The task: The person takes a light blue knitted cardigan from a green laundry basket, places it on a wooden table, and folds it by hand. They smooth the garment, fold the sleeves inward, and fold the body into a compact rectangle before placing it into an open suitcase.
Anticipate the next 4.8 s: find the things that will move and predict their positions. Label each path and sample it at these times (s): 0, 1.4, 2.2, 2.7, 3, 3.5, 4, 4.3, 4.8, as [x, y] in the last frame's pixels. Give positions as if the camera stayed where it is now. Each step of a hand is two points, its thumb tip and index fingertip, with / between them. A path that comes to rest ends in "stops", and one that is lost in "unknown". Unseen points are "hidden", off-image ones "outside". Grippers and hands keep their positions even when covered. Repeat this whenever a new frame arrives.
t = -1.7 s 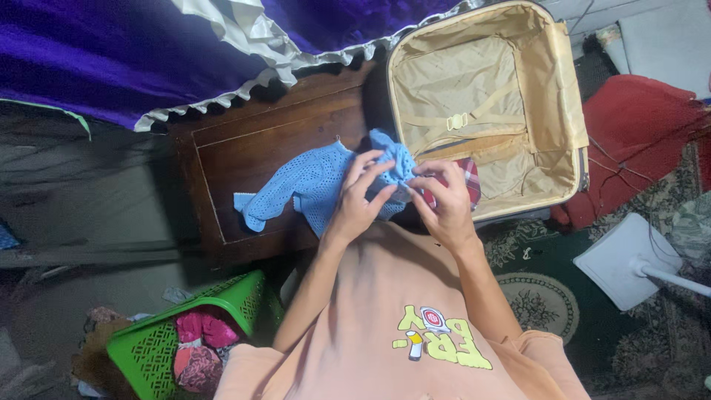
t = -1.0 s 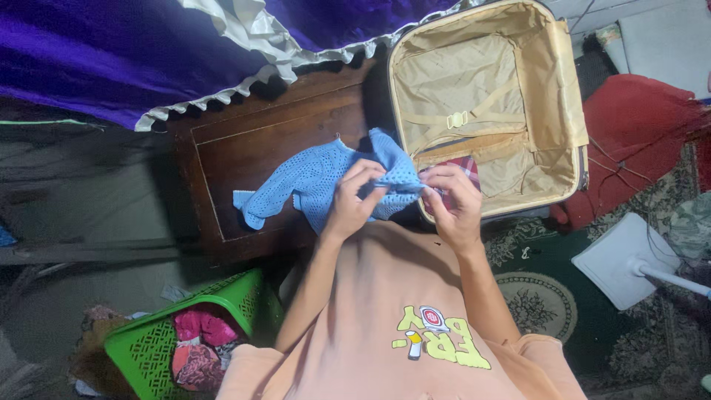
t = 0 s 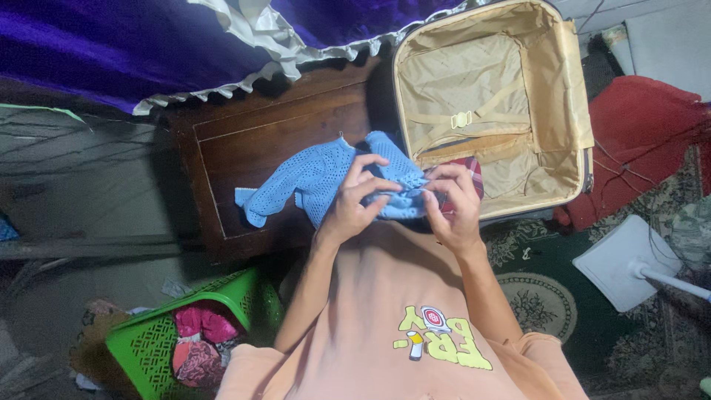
light blue knitted cardigan: [330, 180] [315, 179] [327, 190] [317, 187] [313, 189] [307, 193] [307, 200] [310, 196] [315, 194]
left hand: [389, 201]/[392, 188] [348, 202]/[348, 197] [320, 204]/[324, 205] [315, 212]/[316, 206] [298, 216]/[297, 213] [296, 222]/[297, 209] [274, 219]/[273, 216] [296, 224]/[296, 214] [302, 216]/[302, 215]
right hand: [426, 190]/[427, 187] [378, 213]/[384, 207] [355, 246]/[356, 239] [316, 240]/[325, 222] [313, 238]/[315, 222] [317, 228]/[314, 221] [345, 225]/[345, 221] [332, 230]/[328, 224] [306, 244]/[317, 233]

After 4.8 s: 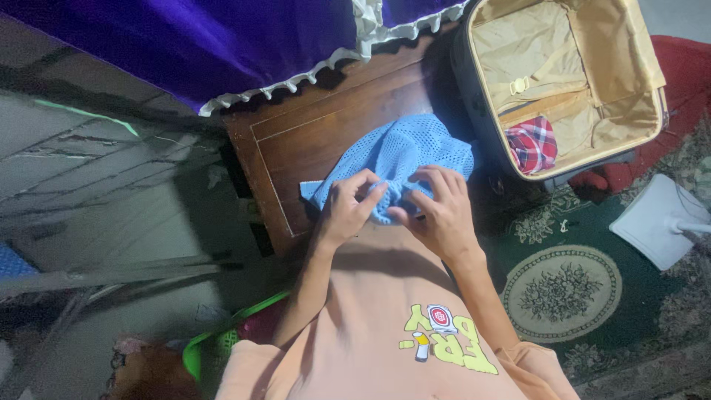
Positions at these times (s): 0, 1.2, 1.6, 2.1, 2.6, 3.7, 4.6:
light blue knitted cardigan: [398, 161] [398, 162] [400, 161] [402, 162] [401, 162] [396, 159] [386, 170]
left hand: [383, 186]/[379, 187] [386, 188]/[383, 187] [395, 201]/[388, 197] [403, 208]/[408, 192] [395, 209]/[386, 201] [393, 197]/[395, 182] [365, 205]/[361, 200]
right hand: [393, 212]/[406, 198] [416, 207]/[403, 187] [435, 195]/[436, 190] [437, 224]/[431, 220] [424, 216]/[421, 200] [417, 210]/[415, 196] [437, 143]/[447, 139]

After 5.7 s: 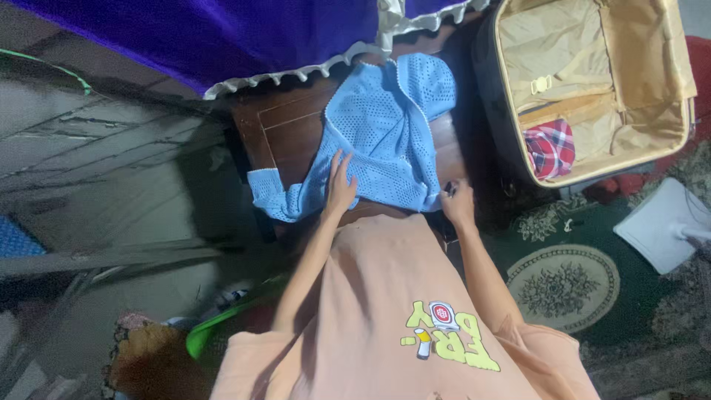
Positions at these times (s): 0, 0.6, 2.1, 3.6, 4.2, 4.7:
light blue knitted cardigan: [380, 139] [380, 135] [377, 136] [389, 141] [389, 132] [385, 153]
left hand: [352, 176]/[347, 154] [344, 171]/[339, 165] [322, 186]/[320, 179] [295, 169]/[288, 161] [283, 173]/[282, 172] [295, 167]/[293, 166]
right hand: [443, 191]/[455, 181] [449, 189]/[447, 193] [440, 181]/[444, 182] [472, 214]/[460, 218] [423, 178]/[434, 151] [443, 121]/[465, 113]

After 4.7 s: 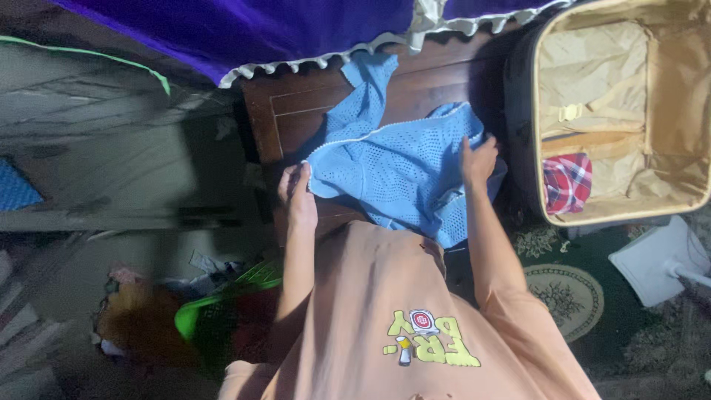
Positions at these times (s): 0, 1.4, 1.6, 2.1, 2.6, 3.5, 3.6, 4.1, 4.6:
light blue knitted cardigan: [400, 164] [402, 172] [404, 173] [403, 179] [426, 167] [438, 158] stops
left hand: [306, 167]/[304, 165] [404, 188]/[403, 182] [395, 187]/[393, 179] [369, 179]/[371, 163] [358, 165]/[357, 157] [463, 192]/[465, 184] [468, 189]/[470, 182] [471, 186]/[471, 178] [476, 189]/[479, 183]
right hand: [464, 138]/[489, 133] [444, 200]/[444, 188] [448, 188]/[449, 181] [454, 194]/[450, 198] [514, 193]/[507, 192] [490, 198]/[493, 193] [490, 196]/[492, 194] [496, 193]/[495, 188] [493, 191]/[493, 186]

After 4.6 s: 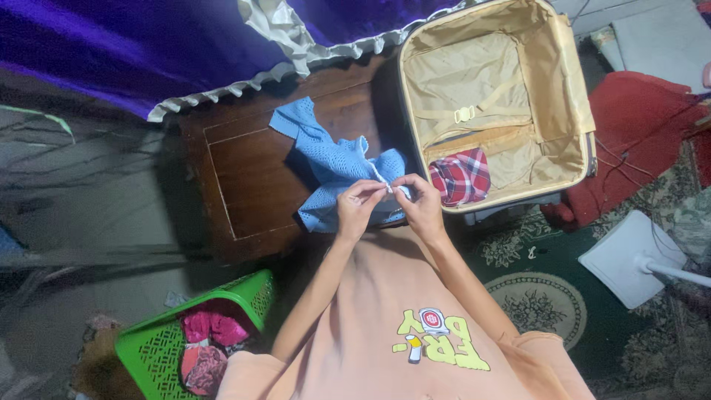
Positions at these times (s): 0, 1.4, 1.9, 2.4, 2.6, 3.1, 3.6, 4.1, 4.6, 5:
right hand: [394, 190]/[394, 186] [393, 194]/[391, 189] [386, 202]/[386, 196] [385, 199]/[387, 195] [387, 200]/[387, 196] [387, 197]/[388, 192] [384, 200]/[385, 196] [386, 200]/[389, 195] [390, 198]/[394, 191] [386, 201]/[384, 197]

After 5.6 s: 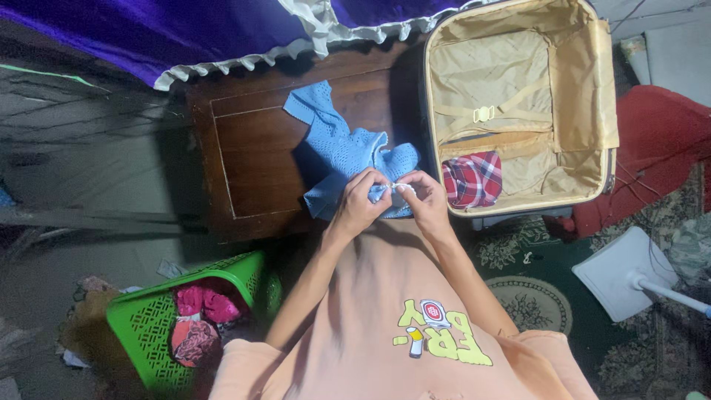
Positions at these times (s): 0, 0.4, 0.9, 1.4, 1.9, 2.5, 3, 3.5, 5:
light blue knitted cardigan: [351, 156] [352, 157] [352, 157] [354, 159] [353, 161] [353, 160] [353, 160] [365, 175] [307, 214]
left hand: [388, 191]/[383, 184] [387, 193]/[384, 185] [390, 191]/[384, 186] [390, 191]/[391, 187] [387, 188]/[387, 186] [389, 191]/[393, 182] [389, 190]/[389, 183] [360, 214]/[356, 210] [184, 207]/[207, 192]
right hand: [399, 189]/[400, 186] [396, 194]/[393, 185] [396, 190]/[398, 185] [397, 193]/[400, 189] [394, 196]/[400, 191] [401, 188]/[402, 186] [399, 188]/[400, 185] [407, 202]/[412, 205] [420, 196]/[426, 197]

